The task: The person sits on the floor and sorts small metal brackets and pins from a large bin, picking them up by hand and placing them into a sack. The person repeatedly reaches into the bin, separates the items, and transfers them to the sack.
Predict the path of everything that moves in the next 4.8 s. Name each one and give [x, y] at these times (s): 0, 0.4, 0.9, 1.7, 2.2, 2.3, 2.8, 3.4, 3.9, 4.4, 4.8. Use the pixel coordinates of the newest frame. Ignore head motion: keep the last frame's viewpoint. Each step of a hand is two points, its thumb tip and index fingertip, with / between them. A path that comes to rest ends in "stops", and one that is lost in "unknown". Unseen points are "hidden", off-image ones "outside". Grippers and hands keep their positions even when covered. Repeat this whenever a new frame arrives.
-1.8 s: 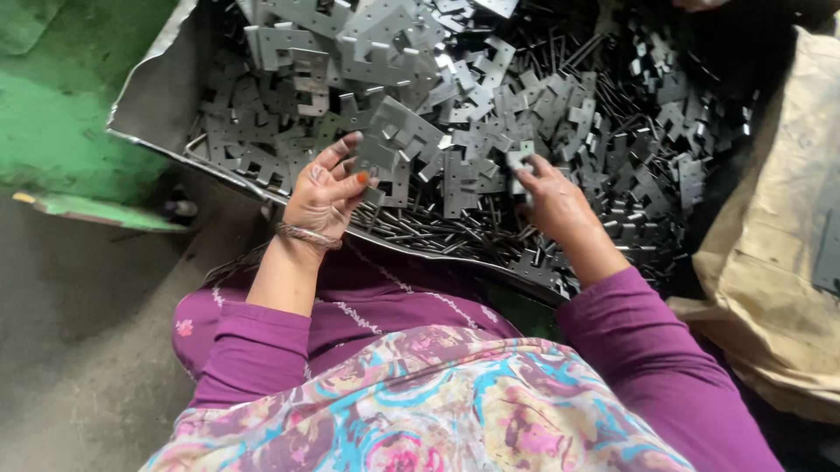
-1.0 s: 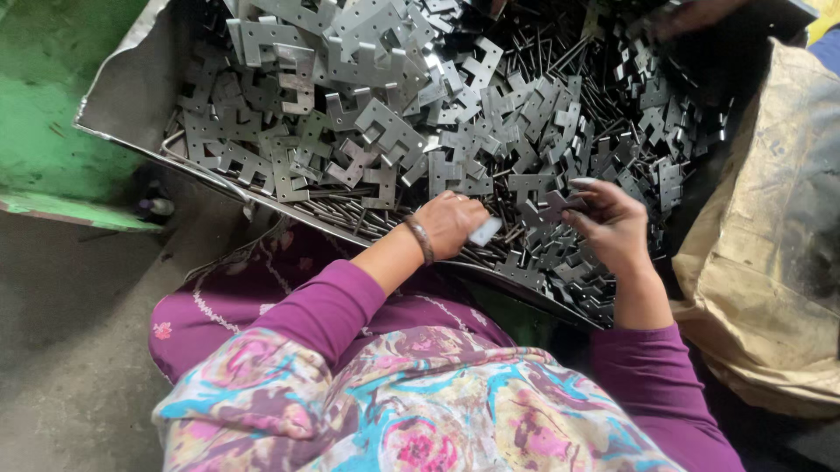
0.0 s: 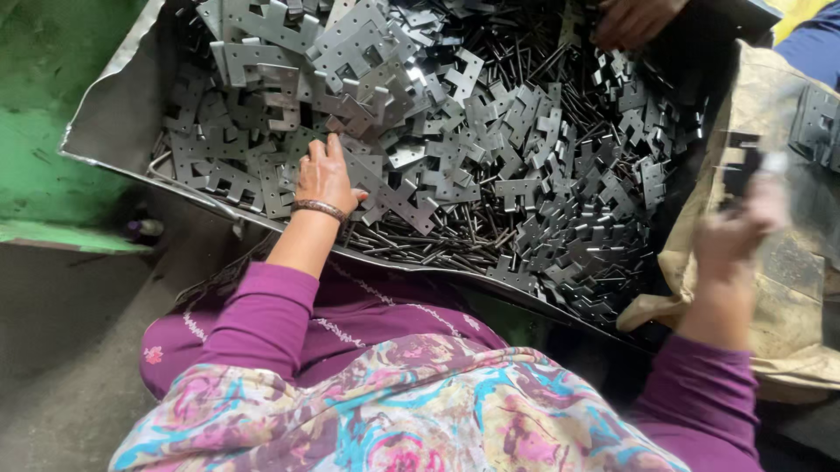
large notched steel hinge plate: [742, 170] [781, 232] [781, 232] hidden hidden hidden hidden hidden hidden hidden hidden
small notched steel hinge plate: [744, 170] [781, 232] [781, 232] hidden hidden hidden hidden hidden hidden hidden hidden
large notched steel hinge plate: [357, 164] [408, 201] [362, 171] [426, 166] [500, 200] [611, 171] [779, 234] [779, 234] [779, 234] hidden hidden
small notched steel hinge plate: [520, 193] [520, 193] [510, 197] [575, 198] [510, 205] [612, 177] [779, 234] [779, 234] [779, 234] hidden hidden
large notched steel hinge plate: hidden hidden hidden hidden hidden hidden [399, 211] [349, 156] [469, 241] [426, 213] [569, 175]
small notched steel hinge plate: hidden hidden hidden hidden hidden hidden hidden [536, 193] [595, 218] [490, 198] [569, 181]
left hand: [365, 196]/[327, 130] [409, 200]/[411, 195] [366, 128]/[371, 107] [451, 162]/[456, 155] [491, 212]/[480, 185] [448, 210]/[427, 169] [411, 228]/[401, 207] [406, 184]/[414, 148] [456, 228]/[459, 229] [397, 177]/[437, 176] [445, 216]/[426, 170]
right hand: [749, 197]/[743, 172] [690, 184]/[689, 192] [515, 204]/[500, 183] [592, 177]/[586, 168] [525, 218]/[522, 182] [624, 199]/[633, 168] [620, 210]/[593, 183] [547, 204]/[546, 185] [623, 183]/[594, 178] [489, 218]/[499, 174] [593, 206]/[590, 175]

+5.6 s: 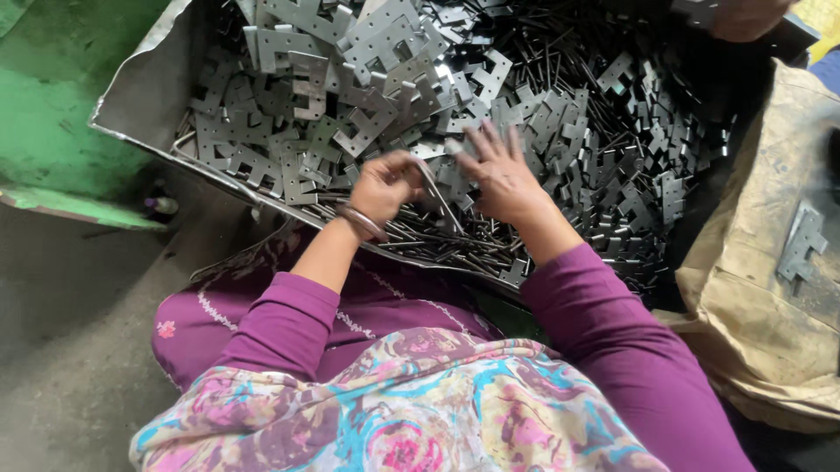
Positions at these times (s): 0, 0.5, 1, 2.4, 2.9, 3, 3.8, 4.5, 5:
large notched steel hinge plate: [434, 191] [416, 178] [418, 186] hidden [821, 276] [821, 276] [821, 276] hidden hidden
small notched steel hinge plate: hidden [485, 183] [577, 179] hidden [821, 276] [821, 276] [821, 276] hidden hidden
large notched steel hinge plate: hidden hidden hidden [402, 164] [356, 149] [355, 159] [394, 189] [583, 184] hidden
small notched steel hinge plate: hidden hidden hidden [440, 169] [416, 178] [421, 173] [489, 162] [582, 184] hidden
left hand: [426, 171]/[430, 162] [421, 192]/[406, 171] [416, 208]/[424, 191] [401, 174]/[403, 163] [373, 159]/[368, 139] [379, 193]/[363, 166] [392, 184]/[406, 156] [401, 158]/[380, 99] [393, 172]/[395, 156]
right hand: [483, 204]/[454, 145] [499, 200]/[480, 182] [582, 178]/[593, 157] [800, 252]/[820, 229] [422, 204]/[431, 167] [423, 196]/[435, 164] [489, 186]/[489, 165] [591, 206]/[590, 176] [794, 233]/[808, 218]

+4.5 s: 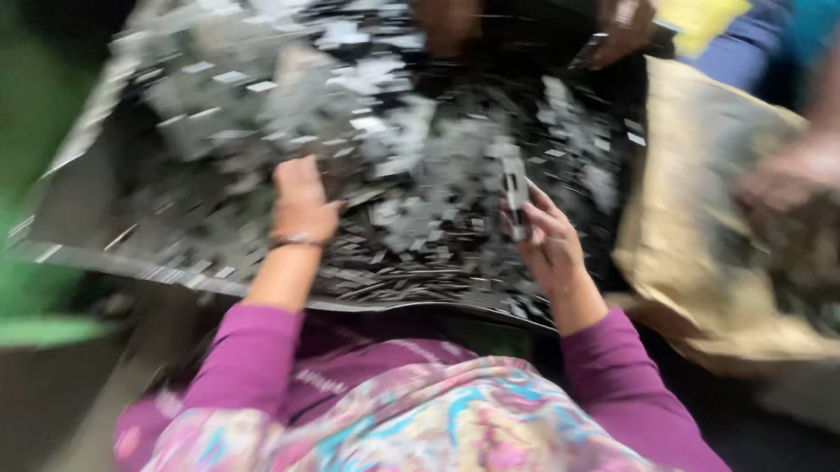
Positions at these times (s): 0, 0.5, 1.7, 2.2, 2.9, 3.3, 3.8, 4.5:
large notched steel hinge plate: [512, 190] hidden [706, 199] hidden hidden hidden hidden hidden
small notched steel hinge plate: [512, 190] hidden [706, 199] hidden hidden hidden hidden hidden
large notched steel hinge plate: hidden [358, 209] [340, 238] [285, 250] [461, 193] [714, 183] [708, 212] [708, 212]
small notched steel hinge plate: hidden hidden hidden [434, 219] [465, 199] [714, 183] [708, 212] [708, 212]
large notched steel hinge plate: hidden hidden hidden hidden hidden [347, 186] [276, 204] [320, 202]
small notched steel hinge plate: hidden hidden hidden hidden hidden hidden [433, 144] [526, 184]
left hand: [344, 201]/[309, 152] [340, 217]/[338, 201] [337, 242]/[334, 229] [315, 225]/[320, 222] [401, 224]/[398, 190] [355, 209]/[359, 203] [242, 186]/[271, 184] [354, 233]/[352, 219]
right hand: [527, 207]/[520, 180] [708, 189]/[716, 173] [412, 186]/[394, 162] [448, 218]/[436, 206] [506, 206]/[499, 184] [718, 203]/[732, 197] [415, 169]/[430, 147] [532, 171]/[527, 165]

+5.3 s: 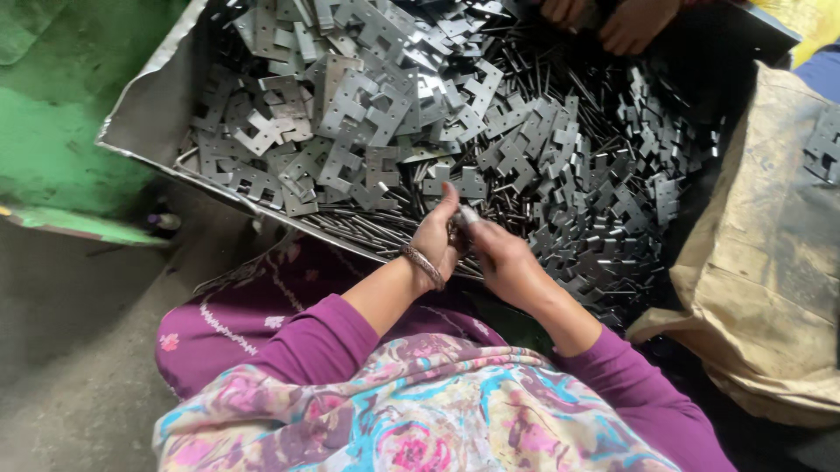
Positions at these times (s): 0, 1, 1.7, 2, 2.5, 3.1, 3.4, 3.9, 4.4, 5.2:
large notched steel hinge plate: [459, 226] [802, 254] [802, 254] [802, 254] [802, 254] [802, 254] [802, 254] [802, 254] [802, 254] hidden
small notched steel hinge plate: [465, 223] [802, 254] [802, 254] [802, 254] [802, 254] [802, 254] [802, 254] [802, 254] [802, 254] hidden
large notched steel hinge plate: hidden [400, 169] [452, 220] [434, 221] [413, 210] [704, 162] [744, 209] outside outside hidden
small notched steel hinge plate: hidden [457, 183] [444, 182] [466, 168] [520, 192] [700, 163] [741, 209] outside outside hidden
large notched steel hinge plate: hidden hidden hidden hidden hidden hidden [371, 165] [340, 155] [406, 178] [336, 167]
small notched steel hinge plate: hidden hidden hidden hidden hidden hidden hidden hidden [551, 165] [579, 163]
left hand: [442, 183]/[477, 203] [416, 184]/[403, 181] [435, 223]/[436, 216] [440, 235]/[441, 234] [416, 182]/[430, 176] [418, 193]/[408, 143] [363, 177]/[352, 151] [310, 140]/[315, 126] [399, 202]/[398, 202] [360, 164]/[366, 163]
right hand: [481, 245]/[470, 213] [484, 204]/[485, 164] [464, 203]/[454, 170] [476, 177]/[470, 158] [533, 198]/[533, 176] [672, 195]/[683, 172] [736, 239]/[745, 217] [836, 261]/[838, 247] [543, 179]/[537, 151] [603, 143]/[610, 146]

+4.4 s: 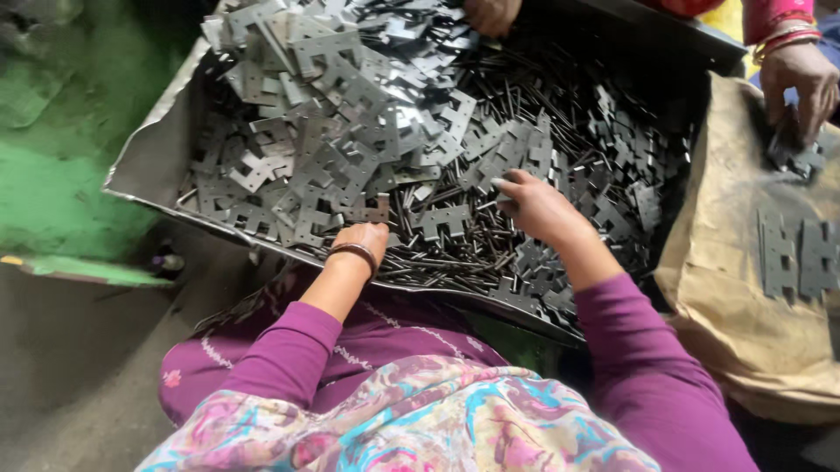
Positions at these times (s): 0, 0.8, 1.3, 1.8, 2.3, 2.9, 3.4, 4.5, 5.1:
large notched steel hinge plate: [374, 216] [295, 216] [389, 255] [669, 188] [797, 252] hidden hidden hidden hidden
small notched steel hinge plate: [505, 194] [527, 191] [392, 255] [669, 188] [797, 252] hidden hidden hidden hidden
large notched steel hinge plate: hidden hidden hidden hidden [392, 230] [395, 248] [355, 239] hidden [741, 246]
small notched steel hinge plate: [444, 220] [444, 220] [444, 220] [444, 220] [444, 220] [456, 231] [465, 223] hidden [741, 246]
left hand: [372, 239]/[373, 239] [325, 209]/[331, 208] [372, 223]/[406, 229] [385, 222]/[356, 209] [408, 242]/[397, 239] [380, 248]/[382, 249] [373, 220]/[379, 211] [381, 223]/[382, 209] [393, 212]/[396, 195]
right hand: [505, 206]/[496, 180] [553, 169]/[559, 171] [401, 264]/[388, 236] [668, 209]/[683, 188] [564, 221]/[557, 199] [467, 246]/[472, 230] [472, 240]/[470, 213] [644, 214]/[652, 196] [475, 191]/[453, 186]

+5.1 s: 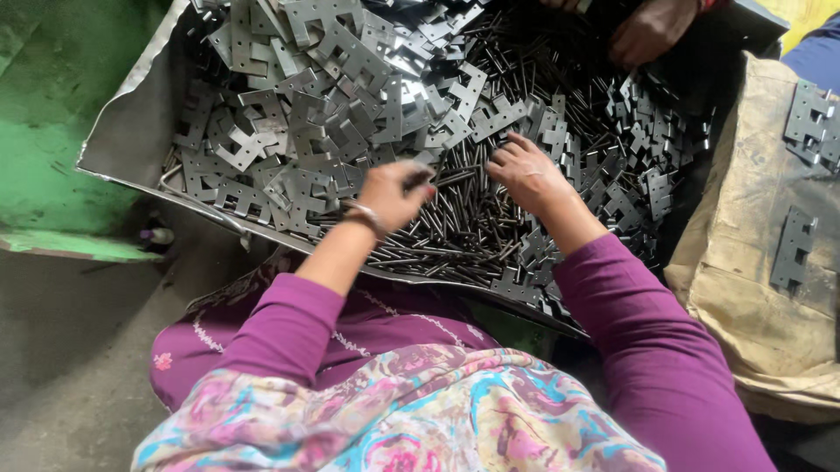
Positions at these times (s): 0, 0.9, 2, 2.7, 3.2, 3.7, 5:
large notched steel hinge plate: [416, 180] [432, 211] [806, 260] stops
small notched steel hinge plate: hidden [484, 193] [806, 260] stops
large notched steel hinge plate: hidden hidden [416, 194] [339, 180] [408, 233] stops
left hand: [428, 188]/[432, 172] [411, 192]/[439, 189] [411, 196]/[414, 196] [371, 199]/[374, 148] [393, 240]/[403, 227] stops
right hand: [510, 173]/[487, 166] [482, 216]/[483, 177] [597, 264]/[592, 213] [597, 297]/[595, 263] [618, 292]/[604, 271] [605, 268]/[594, 266] [605, 278]/[606, 276]

